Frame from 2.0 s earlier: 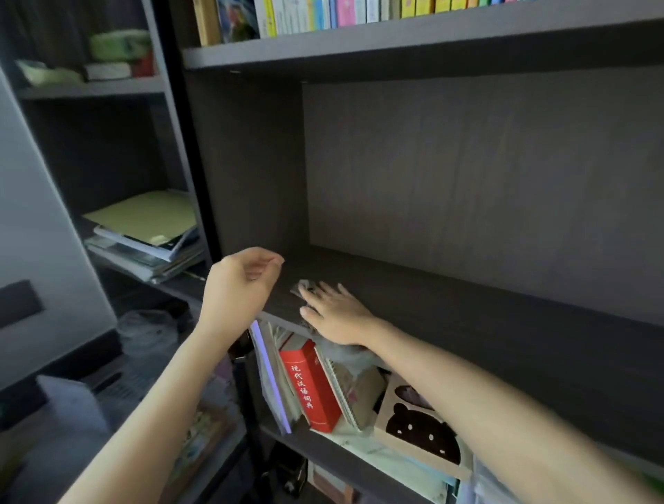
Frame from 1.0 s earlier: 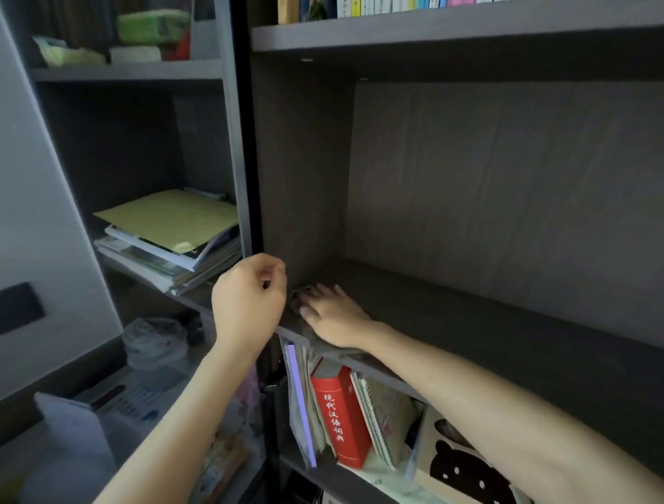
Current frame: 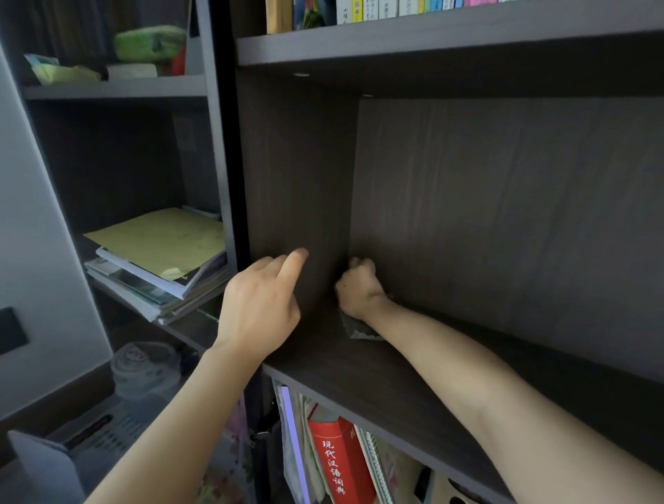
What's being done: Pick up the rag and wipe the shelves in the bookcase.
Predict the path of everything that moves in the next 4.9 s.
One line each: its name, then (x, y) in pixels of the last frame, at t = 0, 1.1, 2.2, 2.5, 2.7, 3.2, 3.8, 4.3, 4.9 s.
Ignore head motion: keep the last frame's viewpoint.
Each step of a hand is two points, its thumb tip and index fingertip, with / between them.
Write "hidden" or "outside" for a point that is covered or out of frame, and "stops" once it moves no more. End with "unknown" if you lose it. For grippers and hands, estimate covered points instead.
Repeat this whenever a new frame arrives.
gray rag: (359, 320) (519, 376) outside outside outside outside outside outside hidden
left hand: (275, 299)/(294, 258) (284, 298)/(293, 279) (572, 349)/(598, 343) (557, 346)/(584, 344) (555, 344)/(579, 342) (565, 359)/(582, 347) outside outside outside
right hand: (345, 287)/(357, 289) (498, 343)/(494, 340) outside outside outside outside outside outside unknown

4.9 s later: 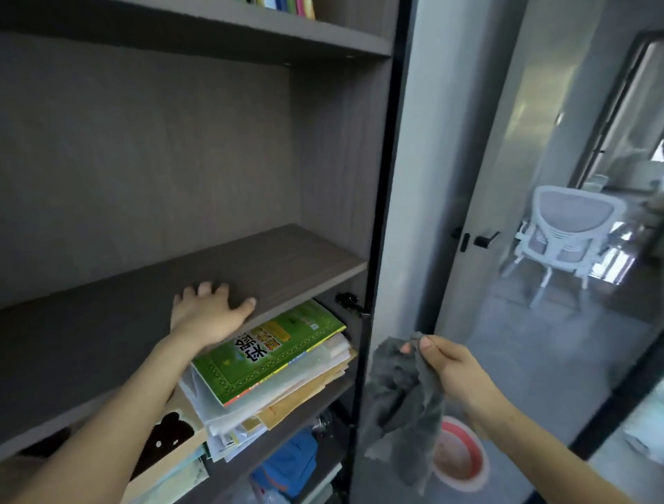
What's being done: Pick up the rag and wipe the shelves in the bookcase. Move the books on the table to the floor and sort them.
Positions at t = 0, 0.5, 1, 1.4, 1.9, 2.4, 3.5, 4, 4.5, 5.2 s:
gray rag: (405, 410) outside outside outside outside (618, 360) (501, 461) (486, 457) (486, 457) hidden
left hand: (254, 296)/(228, 283) outside outside outside outside (618, 369)/(597, 359) (493, 460)/(490, 457) (485, 458)/(475, 458) (507, 381)/(501, 384) outside
right hand: (422, 338)/(403, 358) outside outside outside outside (621, 353)/(615, 356) (500, 447)/(504, 451) (511, 435)/(516, 439) (523, 362)/(532, 358) outside

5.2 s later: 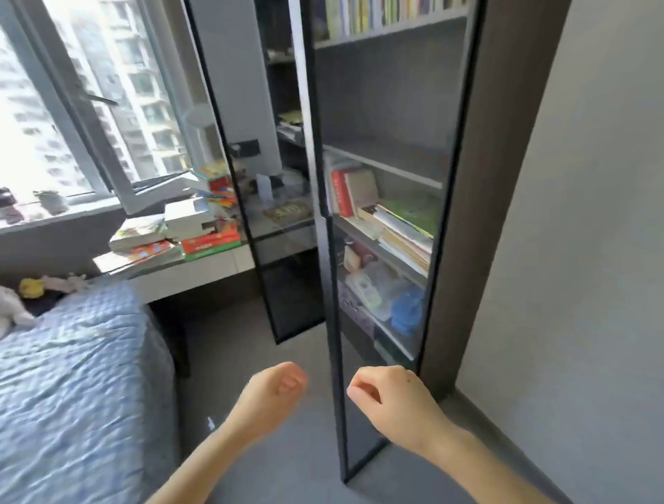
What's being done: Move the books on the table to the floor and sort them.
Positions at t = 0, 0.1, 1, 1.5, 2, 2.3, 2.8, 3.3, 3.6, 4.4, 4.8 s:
teal and orange history books: (216, 169) (216, 169) (216, 169) (216, 169) (216, 169) (211, 167) (223, 169) (217, 154) (216, 175) (223, 180) (208, 185)
red cartoon-face history book set: hidden hidden (194, 183) (194, 183) (194, 183) (194, 183) (197, 180) (203, 178) (198, 188) (199, 188) (181, 187)
left hand: (297, 389)/(308, 389) (234, 365)/(241, 364) (125, 230)/(129, 231) (130, 214)/(134, 215) (145, 191)/(148, 192) (161, 183)/(163, 185) (182, 173)/(184, 179) (183, 179)/(185, 182) (181, 183)/(184, 187) (190, 170)/(196, 181) (171, 170)/(178, 178)
right hand: (348, 383)/(355, 400) (279, 356)/(286, 371) (175, 214)/(174, 219) (180, 199)/(181, 204) (185, 179)/(188, 181) (203, 169)/(216, 177) (221, 169)/(227, 170) (214, 150)/(218, 156) (217, 173)/(219, 176) (217, 178)/(231, 182) (205, 185)/(214, 185)

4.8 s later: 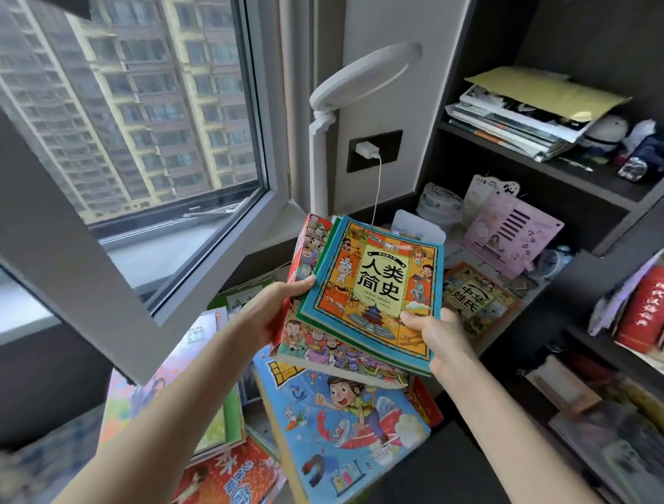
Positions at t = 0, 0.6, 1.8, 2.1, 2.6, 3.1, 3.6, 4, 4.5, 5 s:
teal and orange history books: (376, 289) (377, 333) (389, 391) (381, 400) (393, 432) outside outside outside outside outside
red cartoon-face history book set: (332, 322) (374, 416) (362, 458) (355, 462) (357, 490) outside outside outside outside outside
blue science comic book set: (342, 426) (342, 426) (358, 474) (360, 474) (351, 503) outside outside outside hidden hidden
left hand: (319, 285)/(322, 296) (310, 375)/(337, 396) (319, 409)/(324, 435) (314, 392)/(304, 428) (321, 412)/(324, 434) outside outside outside outside outside
right hand: (398, 315)/(411, 309) (411, 351)/(409, 334) (419, 408)/(407, 404) (416, 425)/(400, 415) (425, 453)/(411, 438) outside outside outside outside outside

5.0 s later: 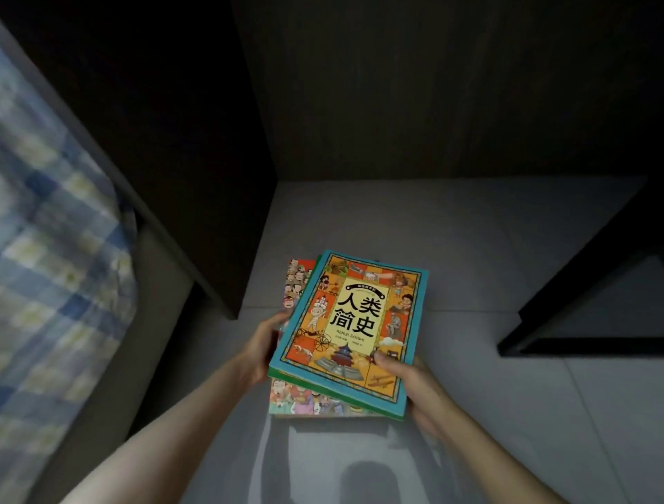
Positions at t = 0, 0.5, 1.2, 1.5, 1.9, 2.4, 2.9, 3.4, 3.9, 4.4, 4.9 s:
teal and orange history books: (353, 328) (446, 312) (437, 360) stops
red cartoon-face history book set: (316, 364) (326, 335) stops
left hand: (297, 309)/(307, 333) (301, 315)/(303, 330) (394, 370)/(388, 352) (388, 344)/(386, 340) (391, 255)/(389, 264) unknown
right hand: (371, 356)/(369, 340) (467, 343)/(464, 328) (467, 373)/(483, 364) (474, 362)/(470, 355) (467, 254)/(491, 276) unknown

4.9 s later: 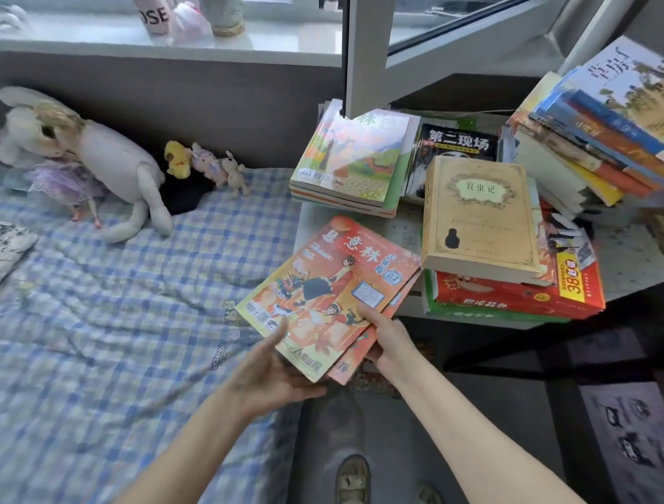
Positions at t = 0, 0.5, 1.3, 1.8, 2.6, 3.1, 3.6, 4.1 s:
stack of magazines with orange cover: (332, 296) (404, 467) (428, 484) (408, 464) (428, 470) (422, 467) (431, 473) (422, 462)
left hand: (294, 324)/(319, 343) (367, 410)/(379, 430) (405, 441)/(415, 458) (397, 432)/(397, 446) (382, 434)/(387, 434) (385, 435)/(389, 438) (398, 452)/(408, 448) (387, 445)/(390, 428)
right hand: (354, 310)/(353, 307) (454, 482)/(435, 458) (450, 496)/(446, 483) (425, 473)/(421, 463) (447, 462)/(447, 456) (435, 454)/(435, 453) (445, 460)/(444, 460) (436, 444)/(433, 444)

